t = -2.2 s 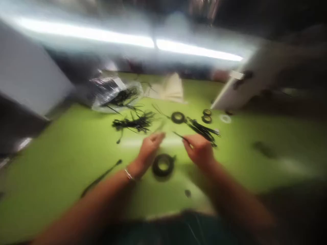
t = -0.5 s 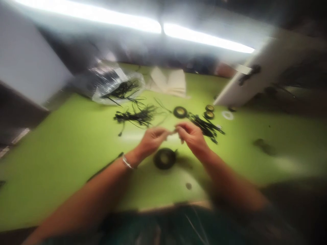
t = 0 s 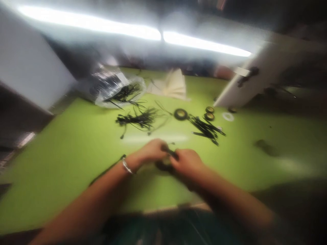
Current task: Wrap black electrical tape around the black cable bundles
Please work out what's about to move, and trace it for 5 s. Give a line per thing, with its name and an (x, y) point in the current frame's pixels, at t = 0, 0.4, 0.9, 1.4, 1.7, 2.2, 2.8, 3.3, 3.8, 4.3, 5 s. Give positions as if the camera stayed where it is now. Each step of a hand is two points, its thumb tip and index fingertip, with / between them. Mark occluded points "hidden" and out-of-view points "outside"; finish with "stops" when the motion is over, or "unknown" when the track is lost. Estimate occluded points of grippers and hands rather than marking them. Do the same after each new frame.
large black tape roll: (166, 159) (171, 144) (179, 137) (173, 144) (173, 144) (173, 144) (173, 148) (170, 154) (168, 154) (170, 147) (177, 139)
thin black cable bundle: (165, 144) (163, 134) (161, 129) (165, 134) (166, 134) (166, 136) (172, 139) (171, 141) (172, 141) (171, 139) (175, 134)
left hand: (167, 155)/(168, 156) (169, 139)/(169, 137) (163, 132)/(167, 132) (169, 136)/(169, 132) (169, 138)/(171, 136) (167, 137)/(169, 137) (173, 141)/(176, 141) (171, 144)/(172, 144) (170, 143)/(174, 144) (169, 142)/(172, 144) (172, 140)/(172, 140)
right hand: (170, 157)/(175, 161) (174, 140)/(173, 145) (177, 138)/(176, 134) (171, 144)/(171, 141) (172, 144)/(172, 143) (172, 145)/(172, 141) (177, 140)/(173, 140) (176, 145)/(172, 148) (177, 145)/(174, 147) (178, 141)/(175, 145) (183, 136)/(181, 139)

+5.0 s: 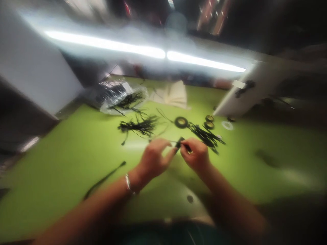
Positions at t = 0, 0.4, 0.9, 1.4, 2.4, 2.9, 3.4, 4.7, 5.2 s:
large black tape roll: (177, 147) (174, 160) (165, 165) (167, 166) (163, 166) (162, 166) (164, 165) (174, 161) (171, 164)
thin black cable bundle: (176, 142) (174, 144) (171, 148) (170, 148) (172, 149) (169, 151) (171, 152) (173, 148) (172, 147)
left hand: (173, 149)/(173, 149) (177, 150)/(181, 147) (173, 152)/(171, 159) (174, 151)/(172, 156) (178, 148)/(173, 156) (173, 151)/(169, 157) (176, 150)/(173, 156) (177, 150)/(180, 152) (176, 149)/(177, 151)
right hand: (184, 145)/(182, 147) (179, 148)/(178, 150) (179, 150)/(177, 153) (179, 152)/(177, 155) (178, 151)/(179, 156) (177, 153)/(177, 157) (178, 151)/(179, 159) (180, 151)/(178, 151) (180, 150)/(178, 149)

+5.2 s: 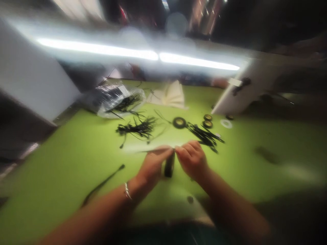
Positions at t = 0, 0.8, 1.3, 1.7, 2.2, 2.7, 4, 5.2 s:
large black tape roll: (169, 165) (166, 157) (165, 166) (162, 166) (162, 167) (160, 166) (164, 165) (165, 164)
left hand: (173, 150)/(175, 152) (174, 155)/(175, 156) stops
right hand: (178, 151)/(175, 150) (175, 153)/(180, 163) (178, 150)/(177, 155) (179, 153)/(176, 153) (177, 154)/(181, 160) (176, 153)/(179, 157) (174, 154)/(176, 158) (175, 154)/(178, 159)

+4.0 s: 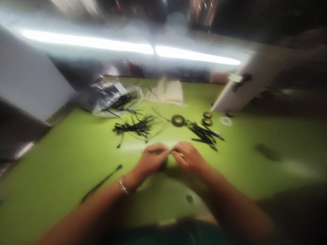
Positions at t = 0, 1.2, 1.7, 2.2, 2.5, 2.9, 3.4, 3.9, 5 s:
large black tape roll: (162, 164) (163, 164) (165, 165) (169, 162) (166, 170) (172, 162) (165, 169) (161, 166) (160, 159)
left hand: (171, 151)/(170, 155) (169, 149)/(172, 156) (171, 149)/(172, 155) (174, 159)/(174, 155) (173, 169)/(179, 164) (175, 152)/(175, 151) (173, 149)/(174, 152) (169, 146)/(168, 154) (171, 150)/(170, 154)
right hand: (173, 153)/(174, 157) (174, 153)/(177, 158) (173, 154)/(170, 157) (176, 153)/(173, 156) (178, 151)/(177, 154) (177, 151)/(174, 153) (180, 150)/(174, 147) (173, 153)/(169, 153) (172, 153)/(174, 159)

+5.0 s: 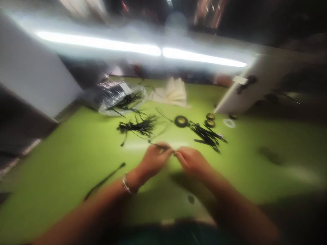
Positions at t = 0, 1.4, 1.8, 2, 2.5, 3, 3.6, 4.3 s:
large black tape roll: (163, 159) (165, 163) (165, 165) (163, 163) (165, 165) (165, 165) (166, 162) (167, 162)
left hand: (174, 150)/(173, 154) (178, 151)/(176, 153) (174, 147)/(171, 155) (173, 149)/(172, 152) (179, 156)/(180, 152) (176, 154)/(179, 152) (173, 149)/(172, 153) (174, 147)/(174, 154)
right hand: (175, 153)/(177, 160) (178, 152)/(178, 157) (179, 151)/(173, 151) (175, 154)/(174, 155) (178, 154)/(177, 156) (182, 149)/(181, 154) (175, 155)/(174, 155) (178, 151)/(179, 156)

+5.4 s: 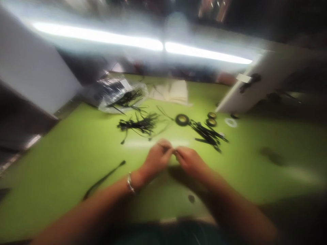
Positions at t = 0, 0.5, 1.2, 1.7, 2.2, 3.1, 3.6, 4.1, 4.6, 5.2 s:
large black tape roll: (166, 156) (162, 162) (165, 156) (164, 163) (163, 162) (170, 157) (165, 162) (168, 162) (168, 162) (170, 160)
left hand: (174, 148)/(173, 152) (175, 149)/(175, 151) (175, 150)/(176, 155) (176, 151)/(174, 152) (174, 149)/(175, 151) (179, 154)/(177, 149) (174, 150)/(176, 153) (174, 150)/(174, 152) (173, 154)/(171, 139) (175, 147)/(175, 149)
right hand: (175, 152)/(175, 157) (183, 147)/(179, 147) (177, 152)/(179, 162) (180, 150)/(178, 150) (180, 149)/(181, 154) (178, 152)/(177, 157) (182, 148)/(180, 148) (175, 154)/(178, 160) (179, 150)/(178, 153) (180, 150)/(179, 150)

